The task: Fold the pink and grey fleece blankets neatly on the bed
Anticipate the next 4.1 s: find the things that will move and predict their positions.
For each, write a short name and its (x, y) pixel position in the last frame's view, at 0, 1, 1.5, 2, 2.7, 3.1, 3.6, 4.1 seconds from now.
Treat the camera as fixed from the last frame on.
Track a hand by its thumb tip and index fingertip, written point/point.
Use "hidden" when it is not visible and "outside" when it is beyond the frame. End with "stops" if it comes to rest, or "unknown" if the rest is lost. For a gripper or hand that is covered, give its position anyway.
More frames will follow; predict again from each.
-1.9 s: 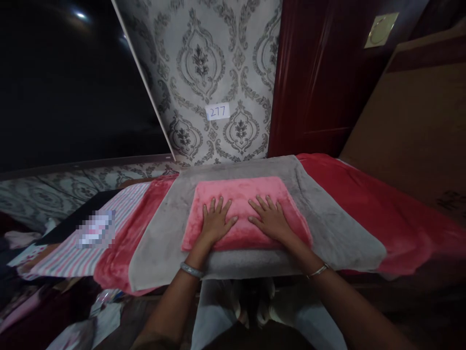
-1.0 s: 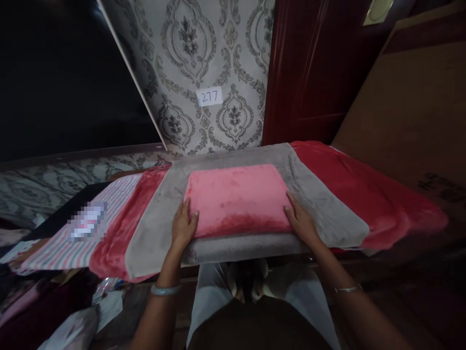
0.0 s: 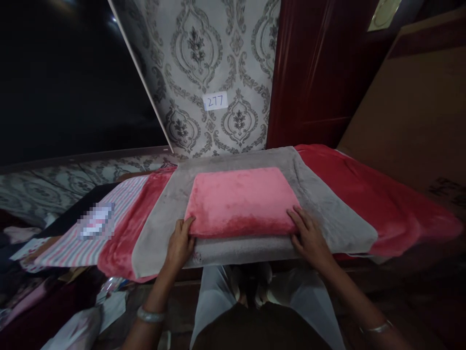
folded pink fleece blanket: (242, 200) (248, 169) (243, 221) (243, 219) stops
left hand: (190, 236)/(195, 219) (171, 130)/(172, 135) unknown
right hand: (294, 232)/(289, 209) (331, 147)/(330, 135) (277, 175)/(278, 182) unknown

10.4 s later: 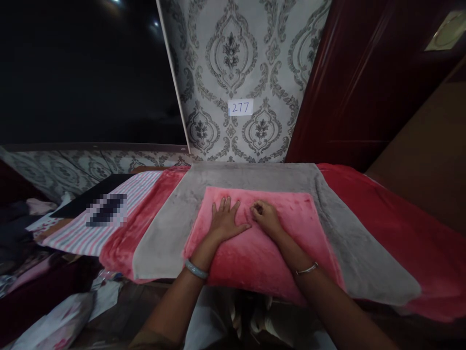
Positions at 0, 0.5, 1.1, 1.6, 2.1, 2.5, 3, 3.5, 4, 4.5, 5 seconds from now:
right hand: (254, 209)/(253, 212) (259, 204)/(258, 209) (265, 213)/(263, 199) (265, 202)/(265, 191) (273, 206)/(272, 195) (261, 204)/(260, 193) (284, 209)/(284, 196) (264, 201)/(264, 189) (261, 207)/(260, 195) (289, 206)/(290, 197) (256, 236)/(255, 216)

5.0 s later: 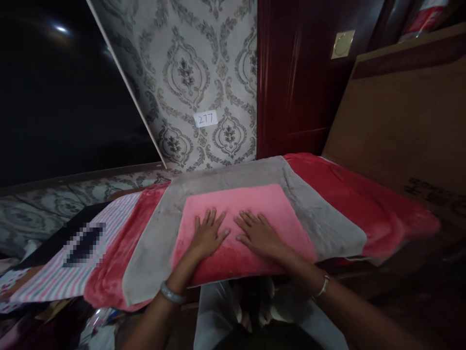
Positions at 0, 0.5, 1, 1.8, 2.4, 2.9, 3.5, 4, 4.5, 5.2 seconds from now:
left hand: (226, 229)/(223, 212) (225, 230)/(222, 215) (209, 245)/(208, 229) (184, 253)/(182, 251) (181, 264)/(185, 259) (176, 259)/(176, 274) (177, 242)/(177, 241) (217, 204)/(214, 195) (211, 203)/(205, 198) (211, 213)/(206, 202)
right hand: (239, 231)/(236, 214) (292, 222)/(289, 209) (275, 268)/(259, 240) (312, 263)/(313, 265) (315, 265)/(318, 263) (326, 260)/(328, 261) (273, 230)/(270, 218) (232, 208)/(229, 198) (258, 193)/(259, 189) (228, 204)/(222, 197)

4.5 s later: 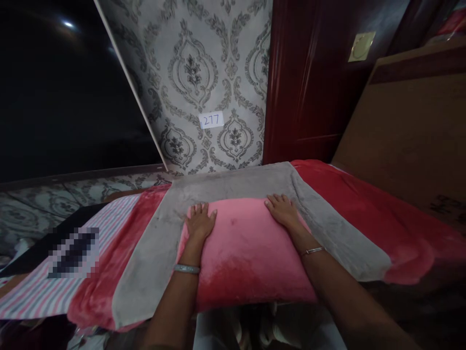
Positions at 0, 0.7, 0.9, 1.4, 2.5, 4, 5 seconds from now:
left hand: (214, 211)/(207, 204) (214, 224)/(209, 210) (216, 230)/(213, 216) (216, 230)/(212, 216) (211, 208)/(209, 204) (229, 249)/(226, 231) (257, 286)/(253, 252)
right hand: (266, 202)/(266, 197) (233, 215)/(226, 205) (227, 223)/(222, 211) (269, 203)/(271, 195) (252, 214)/(249, 202) (255, 249)/(248, 230) (267, 254)/(260, 235)

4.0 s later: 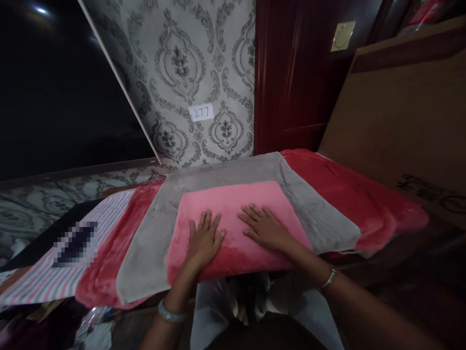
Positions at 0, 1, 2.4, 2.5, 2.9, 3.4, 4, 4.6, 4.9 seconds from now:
left hand: (221, 232)/(219, 217) (245, 259)/(242, 232) (214, 211)/(213, 200) (214, 210)/(212, 199) (249, 223)/(250, 206) (204, 196)/(202, 195) (200, 195)/(197, 197) (201, 194)/(195, 190) (244, 213)/(246, 199)
right hand: (244, 230)/(238, 215) (254, 234)/(249, 219) (258, 196)/(258, 186) (258, 195)/(260, 186) (258, 196)/(258, 186) (258, 196)/(258, 186) (221, 207)/(219, 195) (254, 192)/(257, 185) (254, 192)/(257, 184)

